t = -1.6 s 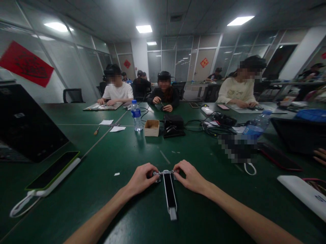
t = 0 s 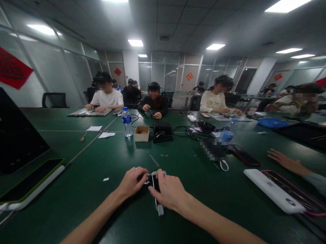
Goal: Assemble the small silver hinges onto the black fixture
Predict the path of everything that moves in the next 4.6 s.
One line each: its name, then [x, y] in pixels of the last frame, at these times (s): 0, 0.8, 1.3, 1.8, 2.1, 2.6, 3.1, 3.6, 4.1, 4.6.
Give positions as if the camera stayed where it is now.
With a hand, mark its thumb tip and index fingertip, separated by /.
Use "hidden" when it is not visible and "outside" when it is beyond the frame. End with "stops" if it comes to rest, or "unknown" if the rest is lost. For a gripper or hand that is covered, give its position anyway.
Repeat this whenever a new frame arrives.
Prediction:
black fixture with silver frame: [157, 190] [194, 147] hidden hidden hidden hidden [192, 145] [192, 147] [193, 147] [189, 146]
small silver hinge: [147, 180] [182, 141] stops
left hand: [147, 174]/[149, 175] [145, 177]/[149, 178] [148, 178]/[151, 181] [149, 179]/[152, 181] [149, 179]/[152, 182] [149, 180]/[151, 183] stops
right hand: [152, 185]/[157, 176] [186, 143]/[189, 140] [184, 141]/[183, 139] [186, 141]/[183, 139] [187, 142]/[183, 139] [186, 142]/[183, 138] [186, 142]/[183, 140] [186, 141]/[187, 137] [186, 142]/[191, 141] [184, 139]/[194, 140]

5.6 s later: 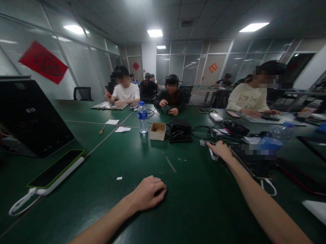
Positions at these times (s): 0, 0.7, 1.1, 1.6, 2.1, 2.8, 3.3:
small silver hinge: [202, 143] [202, 143] [202, 143] [202, 144] [199, 144] [194, 143] [194, 143]
right hand: [207, 142]/[219, 143] [207, 142]/[218, 144] [207, 142]/[221, 143] [208, 143]/[216, 147] [206, 147]/[212, 149] [204, 147]/[210, 150] [205, 147]/[214, 142]

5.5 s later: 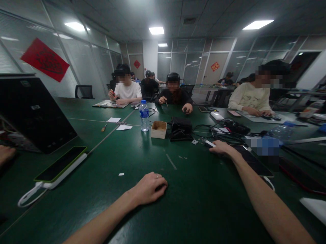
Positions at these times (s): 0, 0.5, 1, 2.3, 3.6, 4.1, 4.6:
black fixture with silver frame: [215, 147] [201, 165] [175, 199] [165, 204] stops
small silver hinge: hidden [206, 142] [206, 142] hidden hidden [208, 145] [196, 168]
left hand: [164, 187]/[166, 189] [164, 185]/[168, 182] [164, 180]/[169, 179] [164, 182]/[173, 182] stops

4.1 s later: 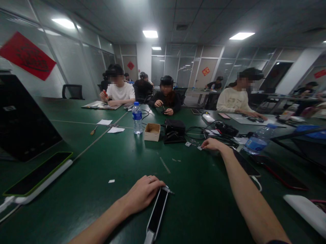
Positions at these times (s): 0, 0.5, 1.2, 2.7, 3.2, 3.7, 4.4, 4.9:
small silver hinge: [188, 144] [188, 144] [188, 144] [188, 144] [188, 144] [188, 144] [188, 144] [190, 170]
small silver hinge: [200, 148] [189, 172] [189, 172] [189, 172] [189, 172] [189, 172] [189, 172] [188, 177]
right hand: [204, 149]/[201, 149] [210, 151]/[208, 148] [194, 155]/[191, 152] [201, 147]/[196, 142] [200, 146]/[196, 143] [189, 148]/[194, 142] [183, 146]/[190, 139] [186, 160]/[186, 150]

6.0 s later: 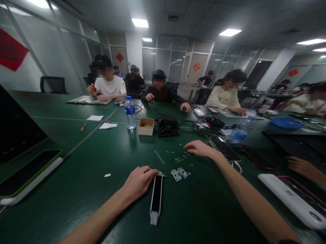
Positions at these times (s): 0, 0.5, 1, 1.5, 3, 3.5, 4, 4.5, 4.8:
right hand: [188, 151]/[183, 150] [180, 157]/[179, 158] [186, 147]/[186, 150] [193, 137]/[191, 136] [199, 159]/[195, 156] [194, 159]/[194, 159] [170, 171]/[167, 171] [167, 174]/[164, 173] [166, 174]/[164, 173]

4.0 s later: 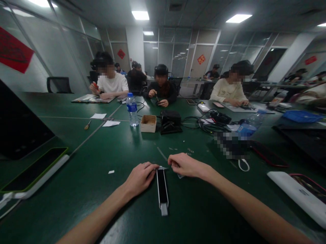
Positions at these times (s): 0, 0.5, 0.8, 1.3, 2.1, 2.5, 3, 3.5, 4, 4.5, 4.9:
right hand: [173, 168]/[170, 167] [170, 171]/[167, 169] [169, 171]/[166, 169] [168, 167]/[165, 167] [167, 169]/[165, 170] [168, 171]/[166, 169] [169, 167]/[167, 163] [199, 163]/[199, 162] [197, 164]/[199, 164] [176, 165]/[172, 166] [170, 170]/[167, 169]

